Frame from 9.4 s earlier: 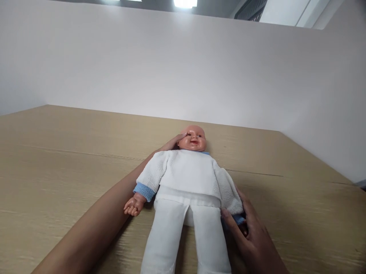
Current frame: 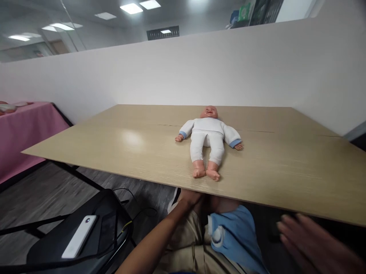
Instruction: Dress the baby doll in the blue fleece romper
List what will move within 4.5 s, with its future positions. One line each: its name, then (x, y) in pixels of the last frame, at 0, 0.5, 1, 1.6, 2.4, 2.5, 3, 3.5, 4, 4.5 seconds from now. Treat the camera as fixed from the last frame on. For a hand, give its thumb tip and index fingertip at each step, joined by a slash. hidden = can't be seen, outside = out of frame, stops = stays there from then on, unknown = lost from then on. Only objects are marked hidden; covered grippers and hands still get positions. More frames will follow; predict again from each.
blue fleece romper: (236, 238) (241, 242) (234, 248) (231, 198) (218, 132) (217, 130) (220, 128) (219, 127) (219, 125) (222, 118)

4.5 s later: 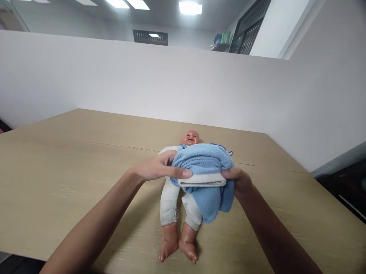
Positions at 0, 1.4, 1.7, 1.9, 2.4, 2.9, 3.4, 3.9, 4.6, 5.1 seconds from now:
blue fleece romper: (205, 175) (180, 225) (179, 227) (182, 223) (182, 205) (186, 210) (188, 215) (189, 211) (194, 208) (195, 204)
left hand: (191, 179)/(191, 176) (166, 222)/(170, 208) (166, 224)/(170, 218) (167, 219)/(169, 211) (163, 194)/(168, 182) (168, 186)/(170, 172) (202, 196)/(197, 193) (190, 202)/(196, 195) (189, 211)/(196, 205) (191, 203)/(198, 200)

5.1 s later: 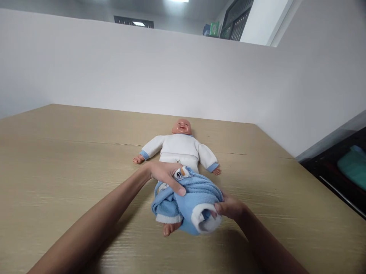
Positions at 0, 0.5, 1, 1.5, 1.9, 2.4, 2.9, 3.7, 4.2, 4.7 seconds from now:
blue fleece romper: (188, 198) (189, 196) (180, 217) (184, 223) (186, 207) (181, 201) (174, 196) (173, 183) (174, 174) (176, 183)
right hand: (215, 209)/(201, 206) (202, 190)/(197, 182) (189, 225)/(198, 210) (202, 228)/(203, 211) (202, 209)/(201, 196) (201, 192)/(202, 189) (194, 178)/(193, 176) (196, 167)/(197, 168) (192, 155)/(195, 155) (193, 164)/(189, 162)

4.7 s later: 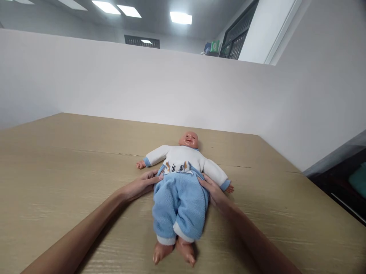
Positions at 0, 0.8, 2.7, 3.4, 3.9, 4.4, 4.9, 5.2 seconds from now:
baby doll in white outfit: (184, 169) (182, 167) (179, 174) (179, 177) (179, 176) (179, 173) (178, 176) (177, 176)
left hand: (165, 177)/(170, 176) (163, 165)/(166, 168) (162, 167)/(167, 168) (160, 165)/(165, 162) (160, 170)/(159, 173) (161, 163)/(164, 163) (158, 161)/(161, 165) (158, 161)/(159, 167)
right hand: (198, 177)/(193, 175) (200, 170)/(196, 166) (202, 172)/(196, 166) (202, 174)/(202, 175) (199, 175)/(203, 181) (203, 168)/(199, 166) (201, 171)/(202, 174) (200, 170)/(201, 175)

